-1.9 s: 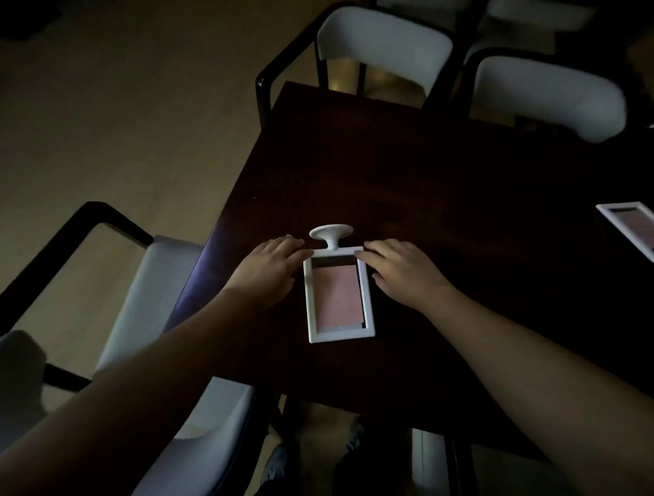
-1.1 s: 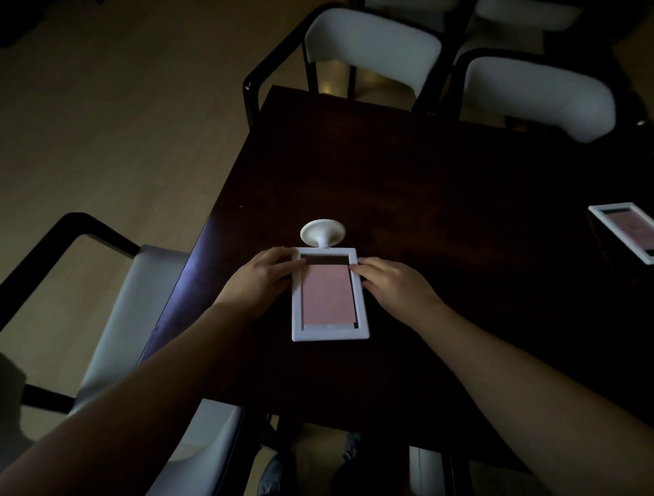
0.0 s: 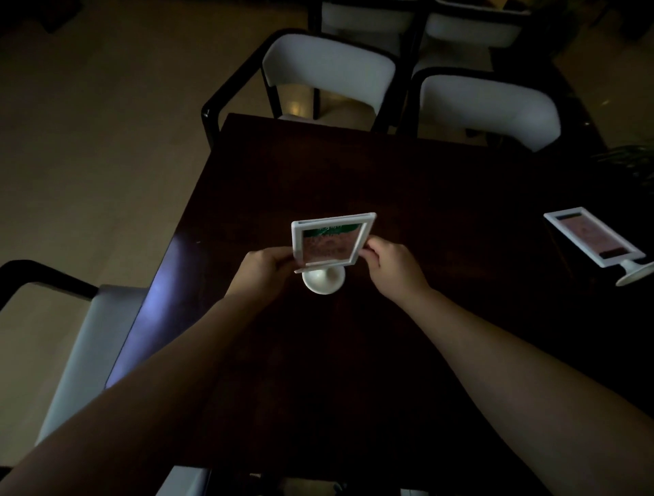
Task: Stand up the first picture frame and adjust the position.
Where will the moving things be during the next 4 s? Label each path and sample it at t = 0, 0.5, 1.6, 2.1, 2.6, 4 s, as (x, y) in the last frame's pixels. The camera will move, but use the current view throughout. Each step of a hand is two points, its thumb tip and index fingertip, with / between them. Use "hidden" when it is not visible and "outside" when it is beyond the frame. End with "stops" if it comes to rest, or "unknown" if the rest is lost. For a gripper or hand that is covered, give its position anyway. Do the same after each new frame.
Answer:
white picture frame with pink and green card: (330, 245) (334, 245) (425, 250) (531, 271) (597, 284) outside
left hand: (300, 262)/(306, 255) (313, 284)/(298, 276) (420, 330)/(414, 282) (507, 347)/(503, 299) (565, 358)/(561, 311) outside/(648, 328)
right hand: (363, 251)/(362, 251) (371, 269)/(371, 269) (413, 311)/(415, 288) (500, 327)/(501, 306) (557, 336)/(557, 319) (645, 345)/(652, 332)

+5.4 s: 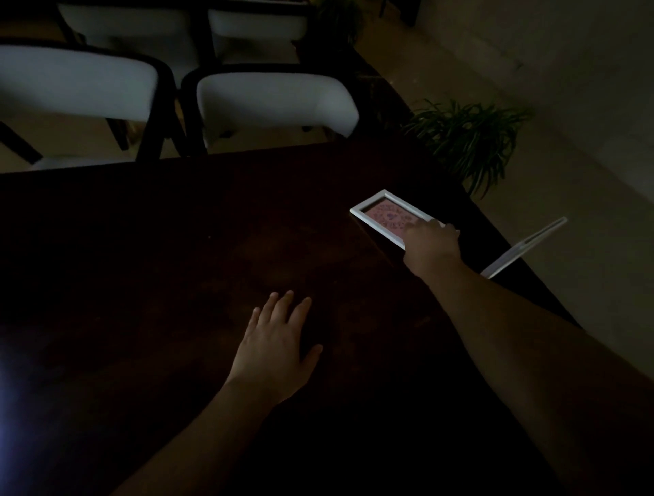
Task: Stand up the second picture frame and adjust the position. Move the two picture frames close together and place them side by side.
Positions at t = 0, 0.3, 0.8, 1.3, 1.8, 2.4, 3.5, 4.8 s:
white picture frame with pink card: (395, 218) (366, 225) (336, 267) (327, 262) (345, 294) (406, 365) (418, 354) (479, 304)
left hand: (323, 342)/(307, 289) (341, 306)/(316, 281) (331, 276)/(328, 278) (306, 276)/(305, 273) (310, 316)/(314, 308) (367, 390)/(357, 359) (387, 458)/(374, 381) (439, 400)/(425, 358)
right hand: (415, 255)/(415, 239) (385, 256)/(388, 242) (349, 312)/(357, 295) (367, 273)/(369, 253) (380, 299)/(374, 294) (418, 362)/(419, 345) (376, 439)/(389, 379) (464, 348)/(458, 324)

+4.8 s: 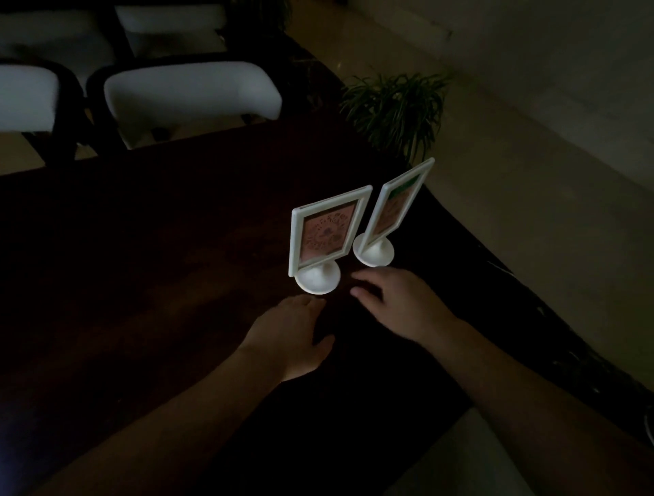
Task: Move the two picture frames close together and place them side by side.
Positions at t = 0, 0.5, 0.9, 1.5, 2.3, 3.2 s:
left hand: (338, 333)/(330, 302) (397, 171)/(388, 145) (393, 142)/(379, 160) (367, 145)/(350, 169) (343, 198)/(346, 188) (346, 198)/(347, 189)
right hand: (356, 285)/(355, 267) (423, 170)/(415, 143) (407, 185)/(401, 166) (399, 180)/(394, 167) stops

